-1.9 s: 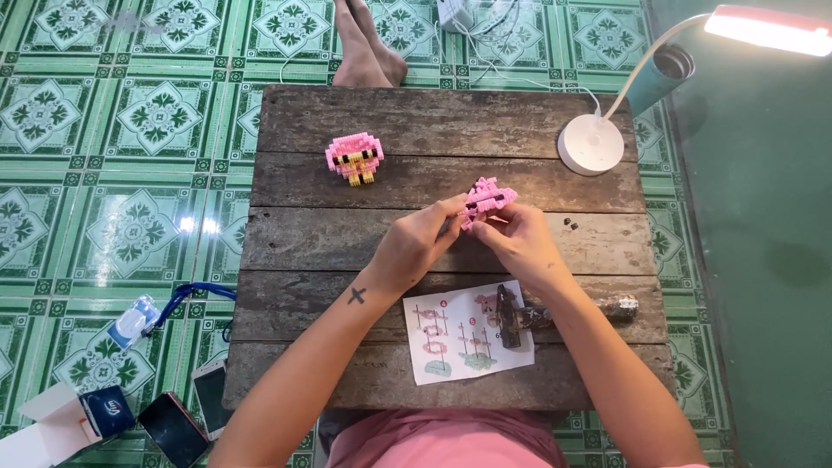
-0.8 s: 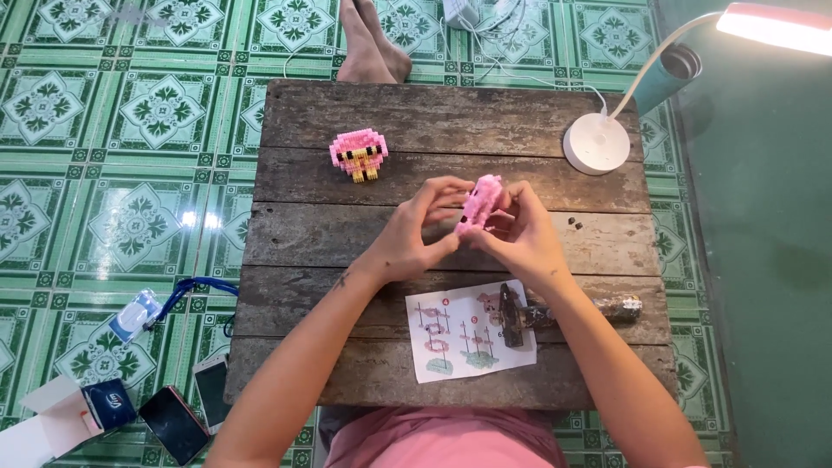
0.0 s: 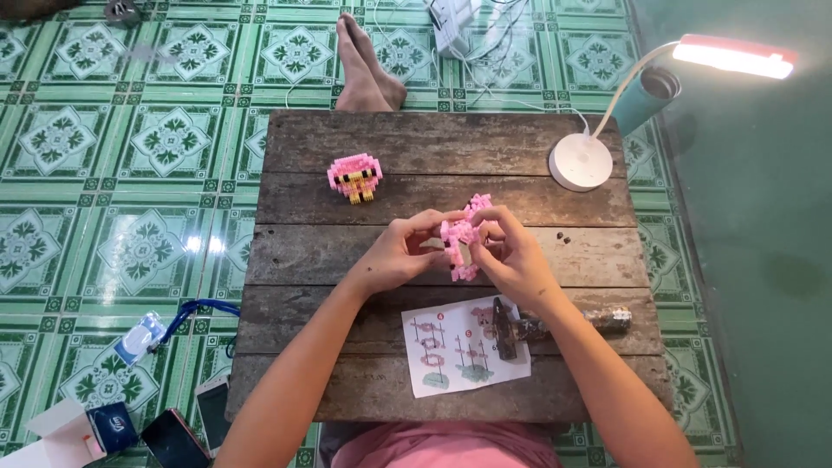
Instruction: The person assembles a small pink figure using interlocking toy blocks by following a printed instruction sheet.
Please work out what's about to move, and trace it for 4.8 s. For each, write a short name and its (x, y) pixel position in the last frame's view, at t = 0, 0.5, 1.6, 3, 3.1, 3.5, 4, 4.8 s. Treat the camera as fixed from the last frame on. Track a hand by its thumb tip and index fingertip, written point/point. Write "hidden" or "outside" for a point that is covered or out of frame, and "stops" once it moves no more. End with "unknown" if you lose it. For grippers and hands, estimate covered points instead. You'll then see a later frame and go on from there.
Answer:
pink block ring assembly: (460, 248) (476, 243) (438, 227) (443, 253) (441, 252) (438, 252) (433, 271) (438, 263)
pink and black block section: (429, 227) (414, 220) (408, 232) (374, 246) stops
left hand: (453, 260)/(460, 213) (419, 225)/(430, 213) (445, 230)/(425, 224) (451, 240)/(459, 234) (453, 236)/(460, 230) (453, 238)/(455, 234) (442, 260)/(449, 248) (457, 249)/(458, 246)
right hand: (472, 246)/(471, 227) (467, 233)/(469, 227) (456, 246)/(452, 220) (460, 238)/(457, 230) (460, 240)/(457, 231) (460, 240)/(459, 236) (469, 239)/(460, 232) (462, 250)/(460, 245)

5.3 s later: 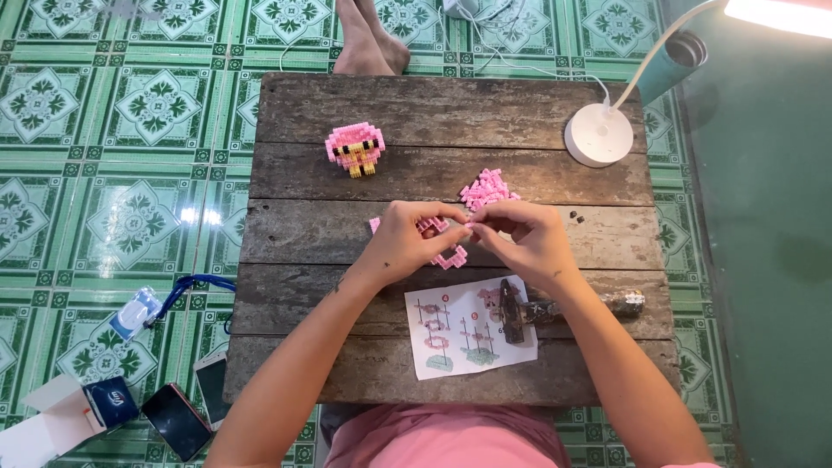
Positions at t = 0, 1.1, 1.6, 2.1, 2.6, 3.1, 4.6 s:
pink block ring assembly: (442, 243) (451, 224) (456, 207) (468, 224) (466, 221) (454, 211) (449, 192)
tiny pink block piece: (468, 226) hidden hidden (583, 180) stops
left hand: (463, 235)/(470, 227) (467, 212)/(464, 211) (472, 199)/(464, 201) (461, 233)/(476, 204) (462, 233)/(466, 196) (463, 233)/(466, 213) (458, 213)/(453, 194)
right hand: (476, 228)/(472, 224) (464, 280)/(458, 275) (460, 277)/(460, 271) (586, 181)/(587, 175) (496, 218)/(494, 206) (469, 219)/(468, 215) (470, 227)/(463, 221)

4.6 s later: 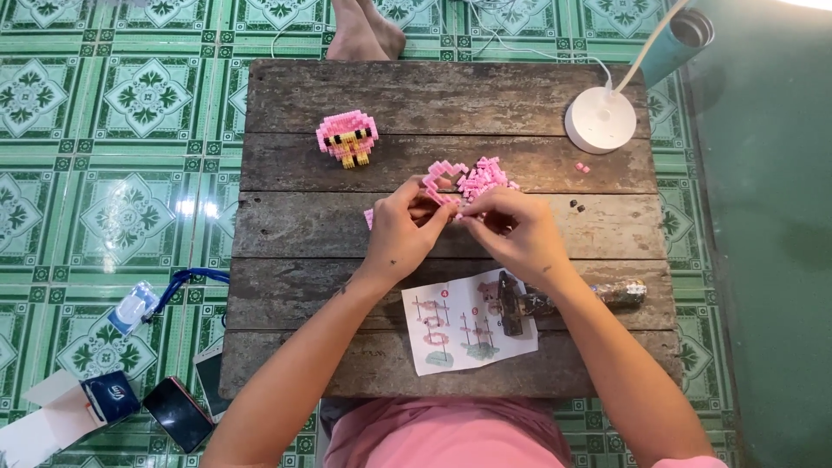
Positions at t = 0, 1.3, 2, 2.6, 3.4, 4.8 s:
left hand: (454, 205)/(449, 185) (459, 200)/(455, 188) (455, 203)/(450, 186) (455, 198)/(455, 186) (460, 207)/(460, 198) (455, 196)/(458, 190)
right hand: (467, 219)/(459, 213) (460, 211)/(456, 204) (467, 204)/(462, 194) (471, 199)/(466, 185) (469, 207)/(464, 197) (466, 207)/(459, 191)

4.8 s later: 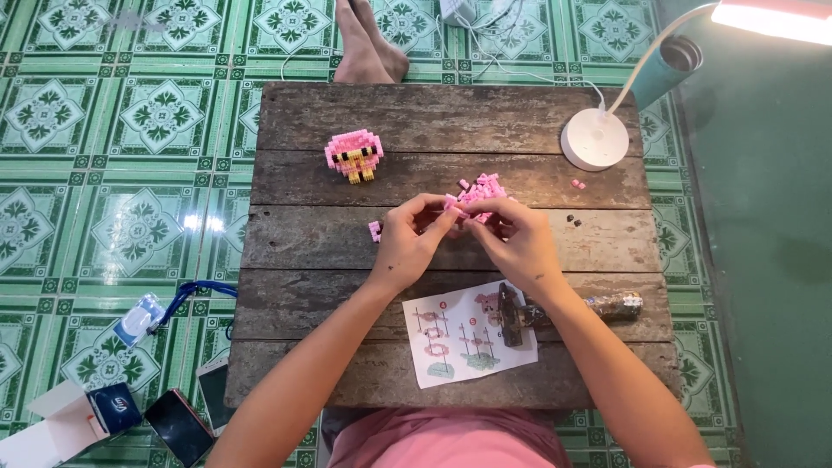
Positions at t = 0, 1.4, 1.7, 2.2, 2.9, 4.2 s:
pink block ring assembly: (460, 208) (477, 209) (472, 218) (472, 216) (472, 223) hidden
pink and black block section: (376, 230) (376, 230) (376, 230) (376, 230) (376, 230) (407, 225)
left hand: (458, 211)/(460, 205) (459, 219)/(466, 205) (461, 224)/(467, 207) (463, 221)/(467, 206) (470, 229)/(468, 221) (414, 200)/(413, 207)
right hand: (467, 222)/(461, 207) (478, 213)/(472, 196) (474, 218)/(468, 209) (475, 220)/(466, 207) (477, 226)/(475, 218) (489, 215)/(480, 203)

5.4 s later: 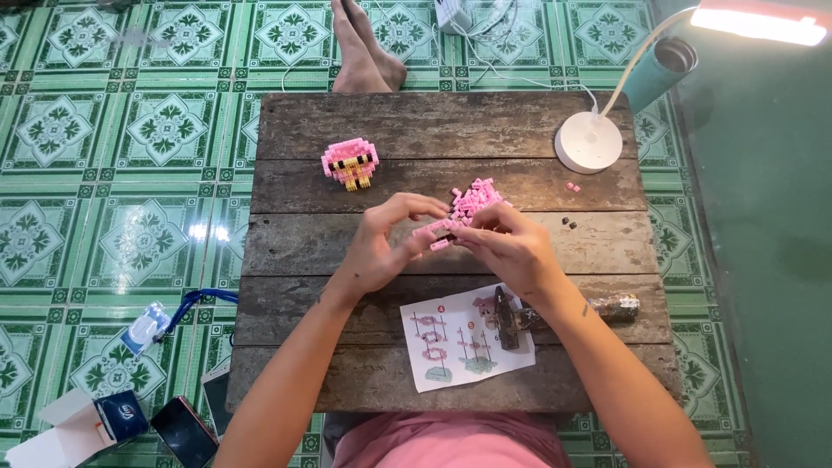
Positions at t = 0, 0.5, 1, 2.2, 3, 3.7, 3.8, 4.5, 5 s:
pink and black block section: (438, 234) (435, 235) (439, 227) (466, 213) (467, 215) (482, 228) (481, 227) (467, 234) (473, 222)
left hand: (442, 236)/(446, 216) (438, 228)/(445, 212) (449, 224)/(454, 215) (446, 235)/(446, 223) (444, 230)/(439, 222) (408, 230)/(412, 229) (422, 229)/(424, 218) (461, 241)/(463, 234) (459, 222)/(463, 215)
right hand: (465, 235)/(456, 231) (460, 235)/(456, 215) (455, 233)/(454, 222) (459, 227)/(474, 200) (451, 235)/(458, 224) (461, 231)/(474, 222) (460, 229)/(469, 218) (473, 238)/(468, 230) (482, 225)/(477, 217)

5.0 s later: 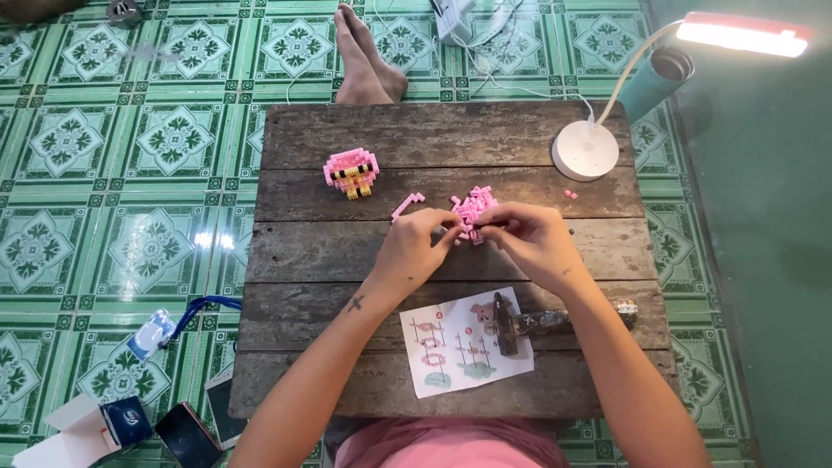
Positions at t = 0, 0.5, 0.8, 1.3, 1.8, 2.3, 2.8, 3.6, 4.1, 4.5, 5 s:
pink and black block section: (472, 229) (461, 223) (461, 235) (462, 230) (452, 227) (458, 229) stops
right hand: (481, 232)/(476, 224) (476, 232)/(471, 212) (463, 242)/(459, 230) (463, 232)/(459, 218) (465, 240)/(459, 230) (461, 233)/(459, 222) (467, 237)/(464, 232) (471, 231)/(467, 227) (475, 230)/(468, 225) (476, 232)/(469, 227) (475, 234)/(470, 236)

